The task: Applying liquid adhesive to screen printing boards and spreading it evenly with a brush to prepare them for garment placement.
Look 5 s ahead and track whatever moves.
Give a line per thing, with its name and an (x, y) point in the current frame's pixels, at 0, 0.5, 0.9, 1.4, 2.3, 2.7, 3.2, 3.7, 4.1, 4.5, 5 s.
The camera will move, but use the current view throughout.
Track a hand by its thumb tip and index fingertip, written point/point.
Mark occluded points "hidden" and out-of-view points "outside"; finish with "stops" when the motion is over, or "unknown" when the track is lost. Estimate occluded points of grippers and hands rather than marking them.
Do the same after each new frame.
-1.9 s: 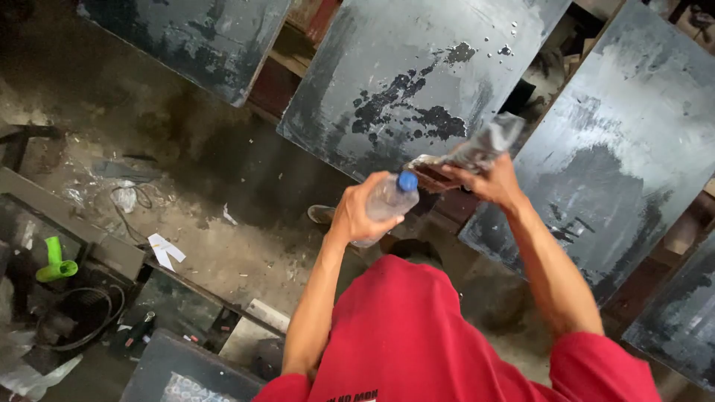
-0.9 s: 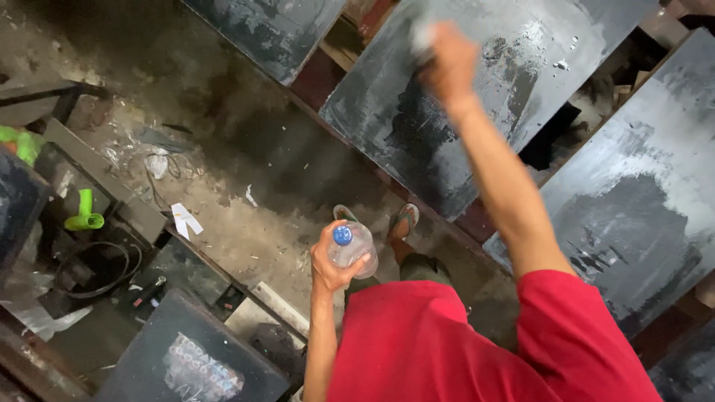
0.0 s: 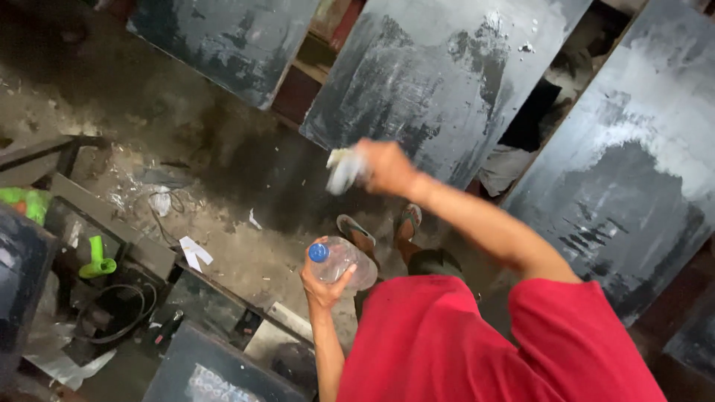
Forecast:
clear plastic bottle with blue cap: (340, 262) (346, 258) (355, 255) (351, 247) (312, 229) (268, 185) (227, 161) (356, 73) (471, 46) outside outside
wide brush with cloth-wrapped handle: (347, 166) (409, 194) (491, 71) (546, 66) (476, 196) (315, 68) (406, 55) (521, 117) (531, 142) (600, 19) outside
left hand: (354, 266)/(326, 240) (362, 264)/(332, 235) (368, 259)/(341, 229) (363, 252)/(337, 222) (323, 236)/(311, 204) (276, 178)/(279, 145) (233, 139)/(247, 122) (383, 28)/(386, 42) outside/(513, 24) outside outside
right hand: (367, 179)/(356, 159) (410, 211)/(400, 196) (506, 90)/(509, 70) (529, 65)/(540, 69) (467, 191)/(475, 201) (314, 80)/(322, 73) (405, 57)/(397, 39) (515, 105)/(526, 116) (525, 128)/(525, 140) (585, 3)/(591, 9) outside

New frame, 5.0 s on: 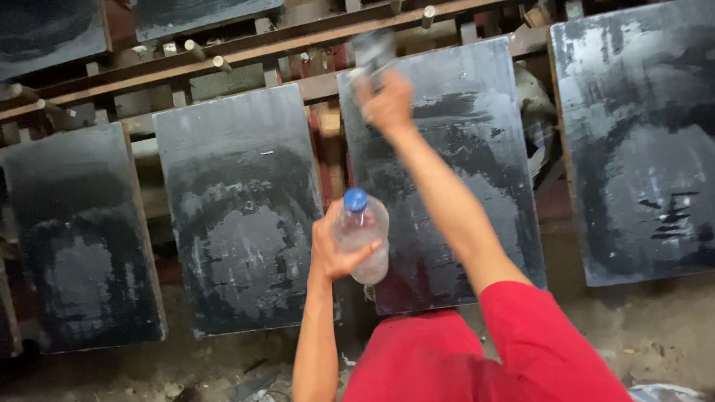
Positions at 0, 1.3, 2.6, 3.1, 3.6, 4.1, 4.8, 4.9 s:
clear plastic bottle with blue cap: (362, 236) (433, 172) (363, 242) (300, 272) (234, 314) (276, 329) (261, 352) (275, 345)
wide brush with cloth-wrapped handle: (369, 65) (566, 128) (452, 47) (312, 102) (418, 123) (434, 325) (378, 295) (378, 279)
left hand: (379, 241)/(361, 207) (441, 131)/(439, 126) (379, 246)/(361, 204) (313, 279)/(281, 243) (226, 307)/(213, 277) (253, 292)/(268, 287) (234, 318)/(251, 317) (246, 312)/(260, 310)
right hand: (360, 75)/(370, 85) (548, 121)/(577, 124) (439, 42)/(446, 46) (327, 109)/(324, 99) (435, 124)/(434, 124) (424, 306)/(440, 322) (364, 288)/(384, 300) (362, 274)/(382, 286)

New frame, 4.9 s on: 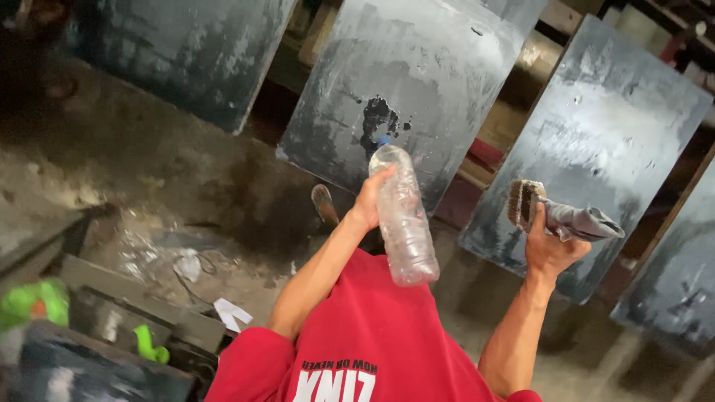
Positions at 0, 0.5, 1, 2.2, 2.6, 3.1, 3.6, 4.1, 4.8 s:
clear plastic bottle with blue cap: (402, 214) (439, 192) (376, 270) (361, 291) (342, 294) (314, 288) (279, 261) (407, 239) (375, 212)
wide brush with cloth-wrapped handle: (557, 214) (538, 161) (450, 48) (443, 77) (394, 193) (337, 51) (395, 220) (525, 281) (518, 240)
left hand: (394, 169)/(404, 175) (466, 177)/(449, 148) (394, 276)/(362, 246) (372, 289)/(339, 269) (355, 294)/(320, 276) (327, 288)/(295, 266) (295, 263)/(280, 231) (421, 198)/(421, 202) (405, 178)/(400, 176)
right hand: (544, 203)/(553, 223) (512, 158)/(530, 155) (432, 56)/(451, 52) (457, 81)/(456, 83) (397, 206)/(393, 200) (349, 47)/(343, 38) (384, 226)/(392, 217) (510, 265)/(524, 278) (500, 231)/(514, 237)

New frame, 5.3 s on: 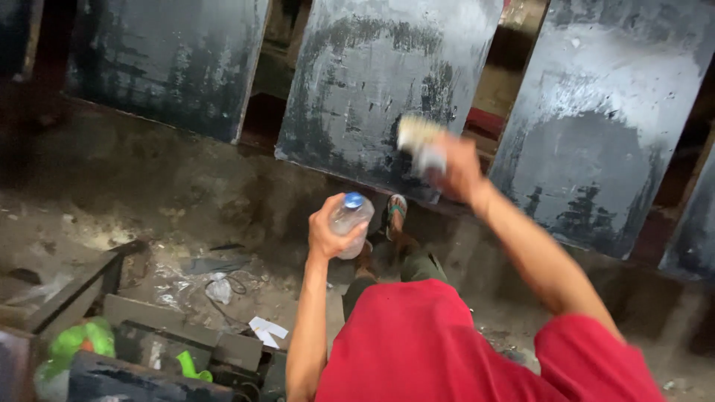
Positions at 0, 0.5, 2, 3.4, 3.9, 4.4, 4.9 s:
clear plastic bottle with blue cap: (350, 222) (361, 247) (320, 268) (397, 51) outside outside outside
wide brush with cloth-wrapped handle: (421, 145) hidden (326, 23) (519, 100) (489, 105) outside outside
left hand: (366, 227)/(349, 195) (374, 245)/(345, 229) (320, 260)/(298, 248) outside/(429, 9) outside outside (249, 4)/outside

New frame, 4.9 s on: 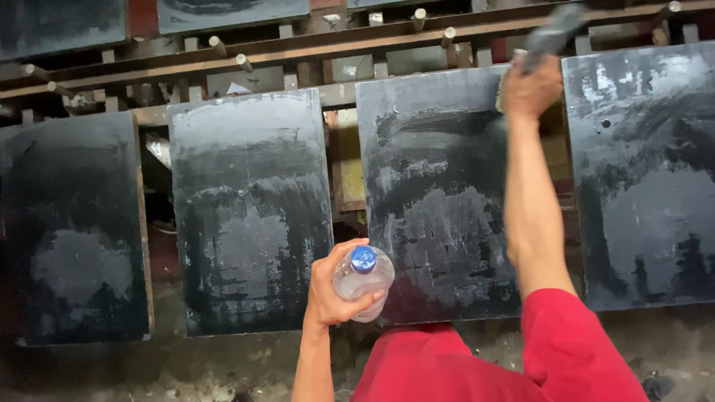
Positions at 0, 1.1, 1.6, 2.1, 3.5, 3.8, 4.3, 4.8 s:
clear plastic bottle with blue cap: (364, 281) (363, 290) (351, 294) (356, 298) (451, 167) (426, 205) (371, 265) (287, 246)
wide brush with cloth-wrapped handle: (536, 54) (375, 95) (402, 76) (542, 82) (578, 215) (490, 76) (527, 68) (351, 120)
left hand: (380, 291)/(367, 244) (374, 300)/(359, 253) (369, 306)/(353, 259) (369, 304)/(358, 256) (469, 123)/(463, 124) (443, 191)/(423, 156) (387, 273)/(365, 228) (264, 219)/(264, 203)
right hand: (520, 62)/(530, 59) (383, 97)/(376, 87) (404, 79)/(403, 79) (517, 78)/(532, 87) (556, 202)/(569, 214) (470, 97)/(481, 91) (511, 59)/(537, 66) (346, 127)/(355, 119)

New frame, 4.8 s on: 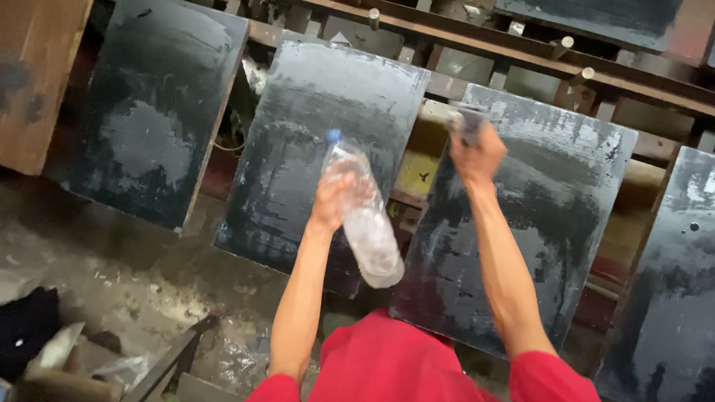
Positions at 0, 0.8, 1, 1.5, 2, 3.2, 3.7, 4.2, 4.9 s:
clear plastic bottle with blue cap: (363, 212) (318, 118) (301, 132) (214, 200) (181, 195) (194, 294) (242, 353) (236, 347) (230, 349)
wide brush with cloth-wrapped handle: (467, 123) (454, 296) (432, 254) (277, 40) (389, 60) (309, 39) (273, 109) (433, 78) (327, 103)
left hand: (355, 179)/(358, 164) (310, 67)/(321, 80) (304, 90)/(317, 95) (225, 215)/(236, 166) (187, 214)/(196, 171) (204, 300)/(191, 264) (244, 358)/(220, 322) (238, 355)/(222, 315) (232, 351)/(207, 325)
right hand: (459, 127)/(471, 124) (450, 279)/(457, 304) (422, 236)/(434, 253) (285, 62)/(286, 53) (380, 53)/(395, 65) (301, 57)/(311, 57) (271, 124)/(268, 116) (419, 69)/(432, 81) (329, 83)/(340, 88)

